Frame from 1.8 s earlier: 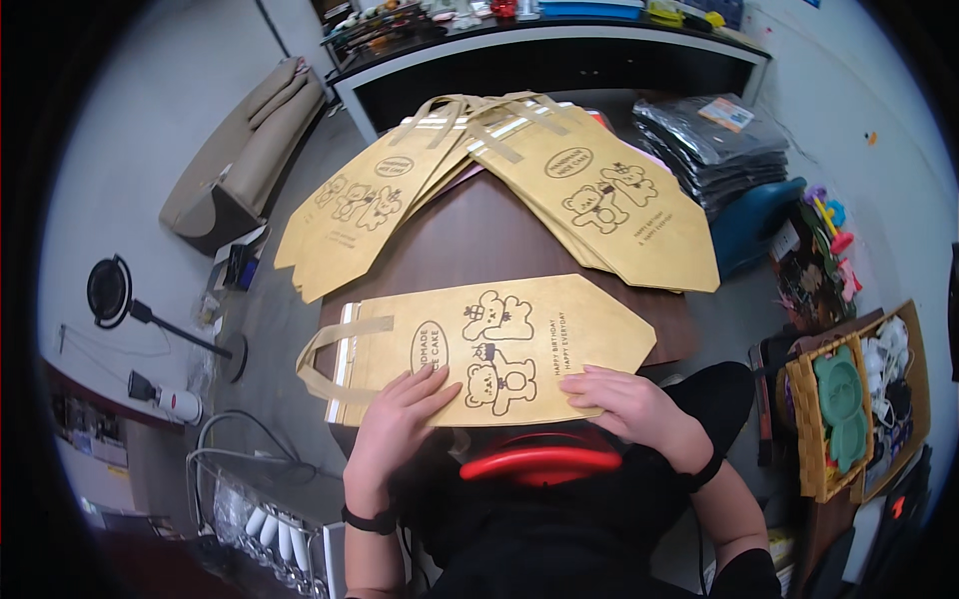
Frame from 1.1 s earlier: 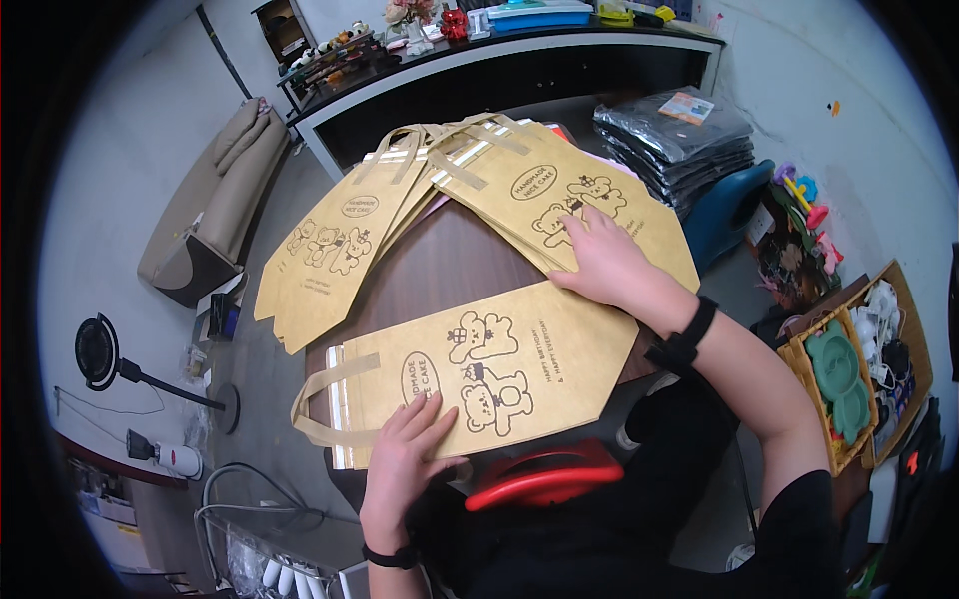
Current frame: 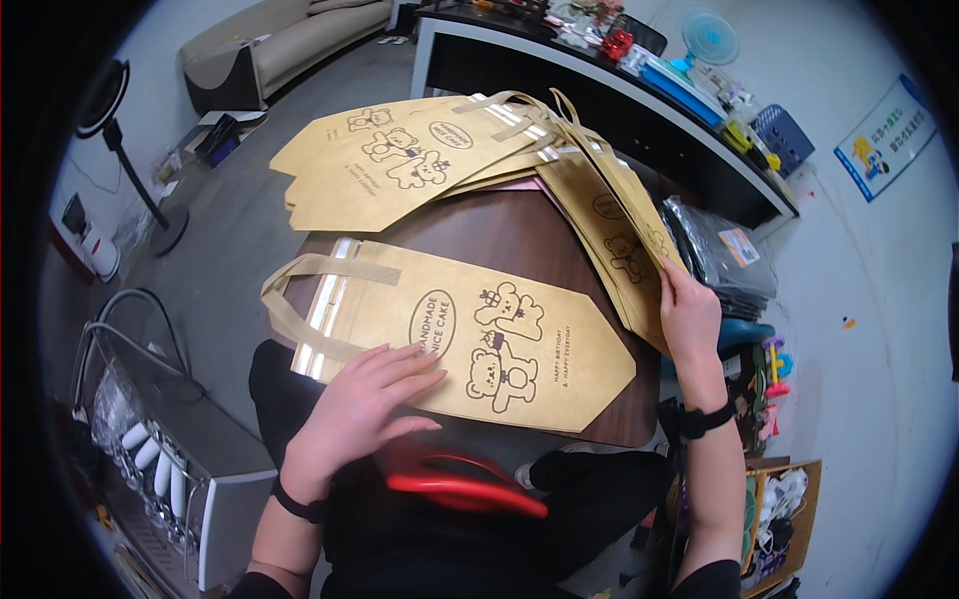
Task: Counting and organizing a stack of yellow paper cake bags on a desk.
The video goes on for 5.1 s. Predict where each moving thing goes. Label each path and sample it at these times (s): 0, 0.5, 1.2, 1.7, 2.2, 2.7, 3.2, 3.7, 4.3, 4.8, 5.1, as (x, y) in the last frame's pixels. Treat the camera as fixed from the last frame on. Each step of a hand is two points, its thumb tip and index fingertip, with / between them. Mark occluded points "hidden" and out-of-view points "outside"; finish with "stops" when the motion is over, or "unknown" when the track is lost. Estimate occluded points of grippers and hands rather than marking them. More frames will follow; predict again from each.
yellow paper cake bag: (632, 202) (539, 252) (464, 316) (434, 298) (406, 283) (423, 302) stops
yellow paper cake bag: (607, 243) (607, 243) (607, 243) (607, 243) (607, 243) (607, 243) (607, 243) (619, 225) (625, 189) (636, 177) (514, 151)
left hand: (426, 428)/(432, 370) (398, 363)/(398, 320) (380, 384)/(393, 347) (297, 353)/(314, 315) (259, 322)/(275, 287) (259, 326)/(275, 282) (244, 334)/(253, 302) (256, 339)/(267, 314) (267, 327)/(279, 309) (271, 322)/(282, 305) (275, 326)/(285, 308)
right hand: (648, 273)/(647, 261) (622, 340)/(620, 324) (522, 394)/(512, 373) (486, 395)/(500, 366) (463, 360)/(492, 337) (474, 357)/(508, 332) (554, 271)/(588, 247) (589, 301)/(587, 284) (673, 301)/(677, 293) (708, 314)/(716, 299) (616, 348)/(614, 325)

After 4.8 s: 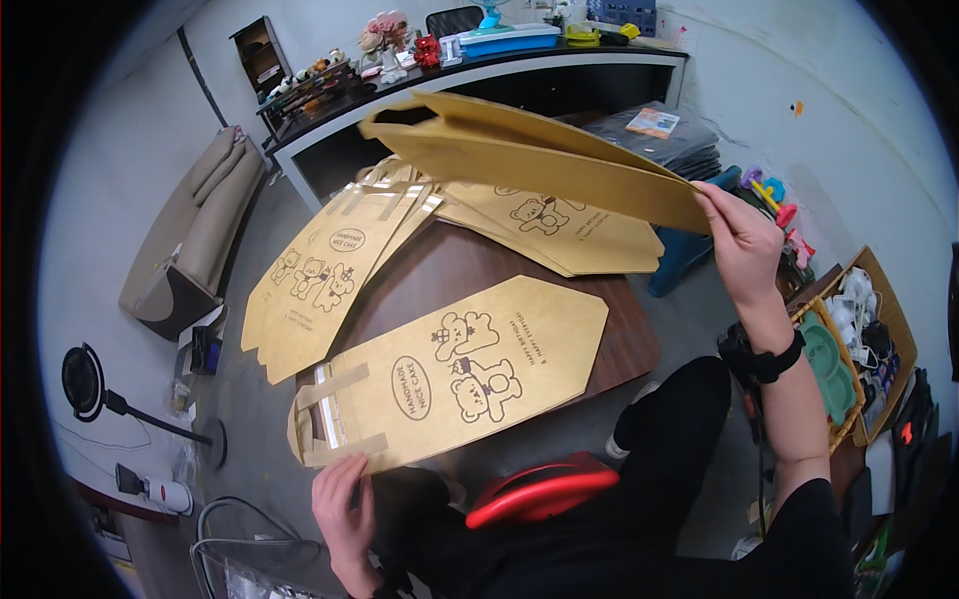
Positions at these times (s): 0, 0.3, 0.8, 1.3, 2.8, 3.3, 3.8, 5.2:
yellow paper cake bag: (532, 154) (425, 230) (451, 371) (455, 368) (411, 338) (422, 334) (462, 410) (454, 370)
left hand: (358, 474)/(356, 455) (363, 475)/(360, 456) (435, 468)/(416, 421) (436, 468)/(423, 427) (323, 371)/(298, 337) (323, 354)/(297, 329) (372, 494)/(370, 492) (456, 473)/(445, 448)
right hand: (682, 195)/(678, 179) (632, 285)/(616, 269) (632, 366)/(602, 359) (626, 379)/(593, 370) (594, 319)/(578, 298) (555, 301)/(543, 282) (607, 424)/(605, 420) (606, 288)/(606, 251)

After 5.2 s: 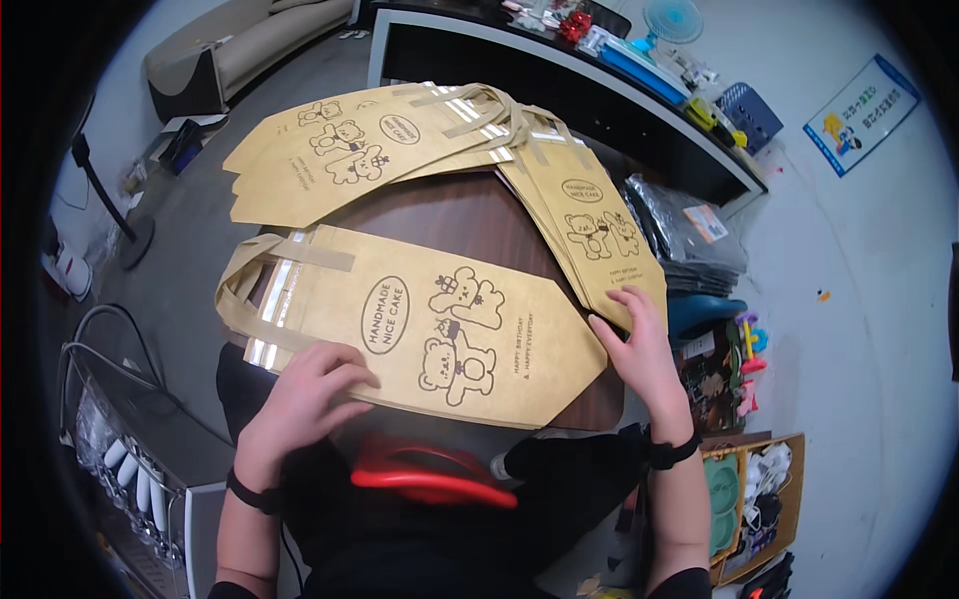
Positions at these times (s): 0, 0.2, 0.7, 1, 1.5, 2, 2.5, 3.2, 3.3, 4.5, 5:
yellow paper cake bag: (595, 228) (595, 228) (595, 228) (601, 229) (627, 203) (476, 229) (410, 346) (425, 324) (427, 325) (425, 295) (424, 288)
right hand: (581, 325)/(601, 296) (586, 301)/(615, 265) (598, 304)/(615, 271) (602, 304)/(615, 271) (695, 298)/(695, 267) (663, 386)/(648, 341) (569, 411)/(536, 394) (522, 435)/(527, 368) (520, 436)/(525, 369) (614, 300)/(601, 271) (582, 301)/(583, 251)

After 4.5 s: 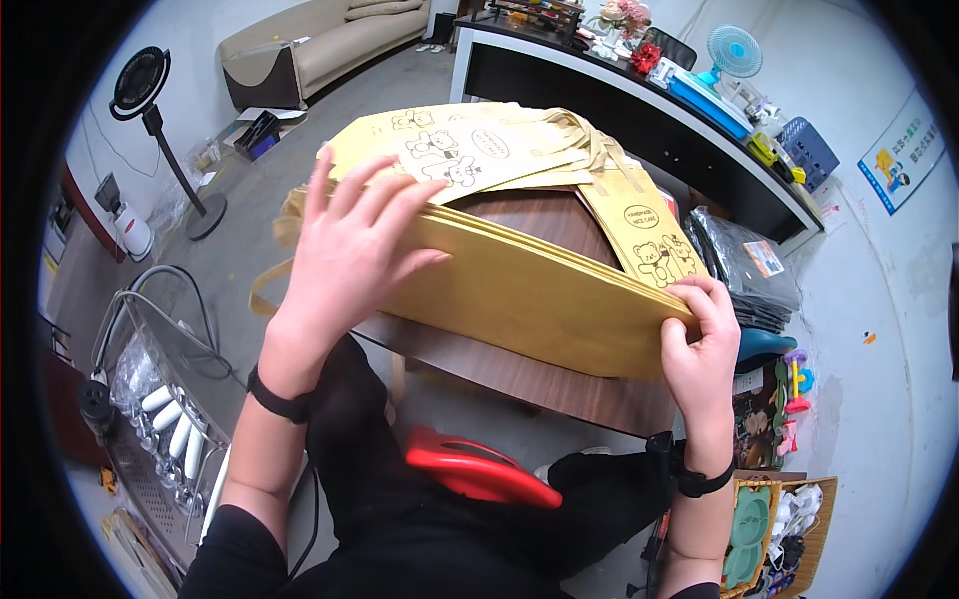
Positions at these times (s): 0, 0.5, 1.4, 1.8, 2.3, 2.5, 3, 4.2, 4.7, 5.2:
yellow paper cake bag: (509, 285) (502, 285) (504, 278) (481, 282) (481, 280) (466, 269) (448, 272) (449, 278) (467, 291) (478, 294)
left hand: (406, 260)/(420, 216) (409, 256)/(403, 199) (411, 246)/(406, 203) (400, 264)/(393, 203) (380, 233)/(359, 190) (371, 222)/(356, 179) (346, 225)/(344, 170) (322, 224)/(320, 171) (345, 245)/(333, 216) (341, 235)/(336, 184)
right hand: (670, 320)/(660, 292) (640, 318)/(645, 270) (613, 301)/(614, 255) (590, 277)/(593, 231) (580, 254)/(601, 219) (568, 239)/(592, 207) (638, 265)/(658, 236) (580, 236)/(593, 205) (608, 273)/(612, 242) (602, 297)/(598, 270)

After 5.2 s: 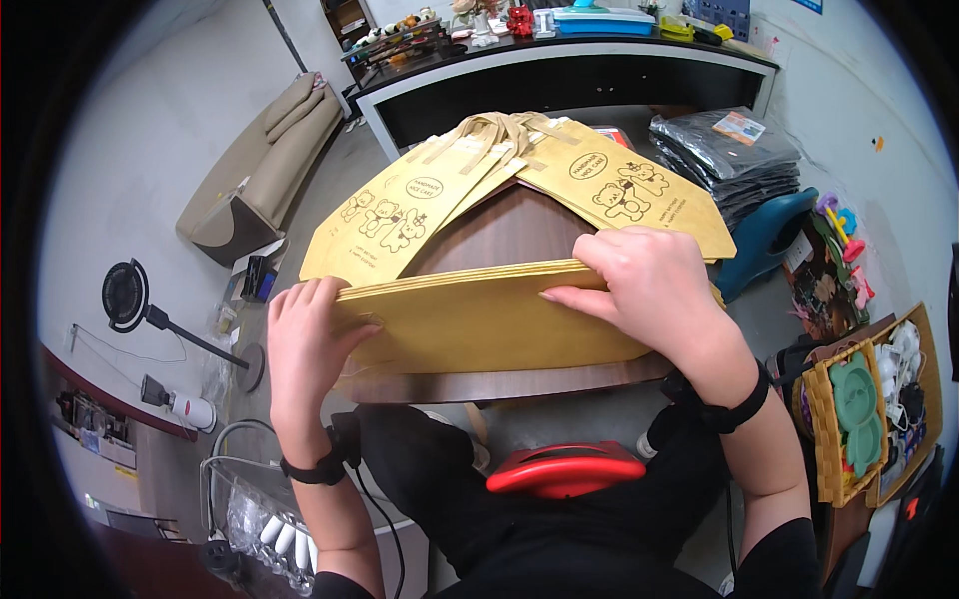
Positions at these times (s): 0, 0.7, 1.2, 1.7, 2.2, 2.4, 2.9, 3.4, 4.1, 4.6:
yellow paper cake bag: (487, 314) (531, 365) (536, 333) (524, 331) (524, 331) (524, 331) (524, 331) (524, 331) hidden hidden
yellow paper cake bag: (622, 187) (622, 187) (622, 187) (622, 187) (644, 191) (643, 188) (666, 158) (548, 266) (546, 323) (541, 325)
left hand: (359, 324)/(330, 286) (406, 430)/(410, 425) (450, 423)/(434, 388) (504, 441)/(489, 392) (489, 468)/(484, 434) (482, 460)/(481, 430) (483, 444)/(490, 420) (462, 419)/(464, 389) (451, 409)/(466, 386) (476, 428)/(482, 387)
right hand: (604, 255)/(584, 232) (643, 408)/(624, 402) (601, 412)/(621, 375) (664, 318)/(670, 294) (671, 263)/(669, 221) (681, 248)/(670, 216) (791, 231)/(772, 192) (712, 329)/(675, 300) (679, 373)/(645, 349) (663, 388)/(649, 337)

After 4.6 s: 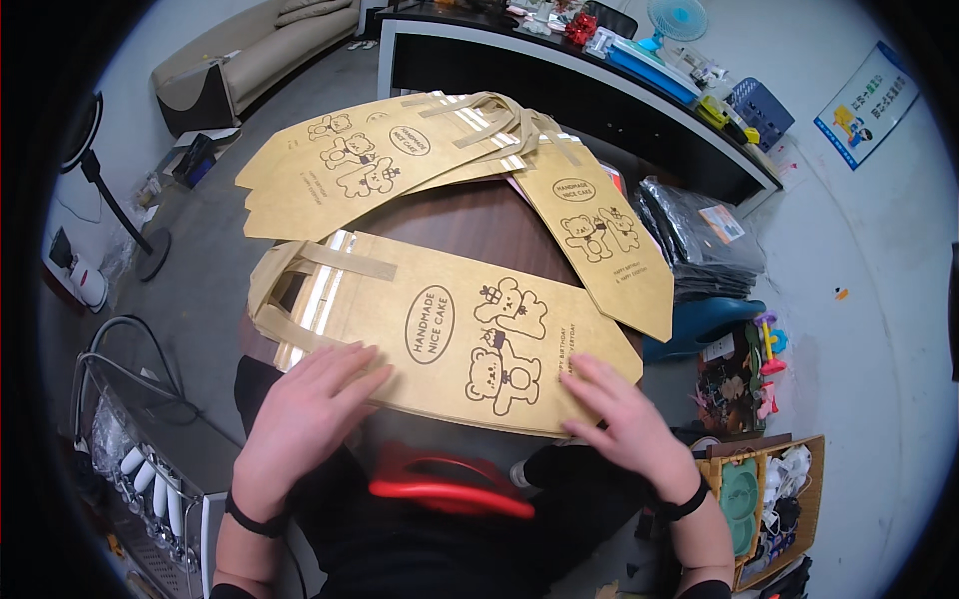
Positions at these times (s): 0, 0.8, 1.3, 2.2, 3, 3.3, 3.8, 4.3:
yellow paper cake bag: (468, 334) (429, 334) (422, 314) (409, 261) (382, 274) (431, 288) (465, 339) (466, 340)
left hand: (357, 407)/(376, 368) (314, 397)/(344, 355) (281, 323)/(305, 311) (302, 233)/(310, 155) (267, 240)/(256, 199) (251, 286)/(253, 284) (359, 388)/(348, 362) (392, 437)/(394, 392)
right hand: (553, 425)/(555, 373) (467, 454)/(465, 389) (467, 426)/(484, 365) (487, 244)/(516, 202) (501, 266)/(520, 245) (531, 381)/(539, 371) (520, 440)/(537, 413) (607, 334)/(619, 318)

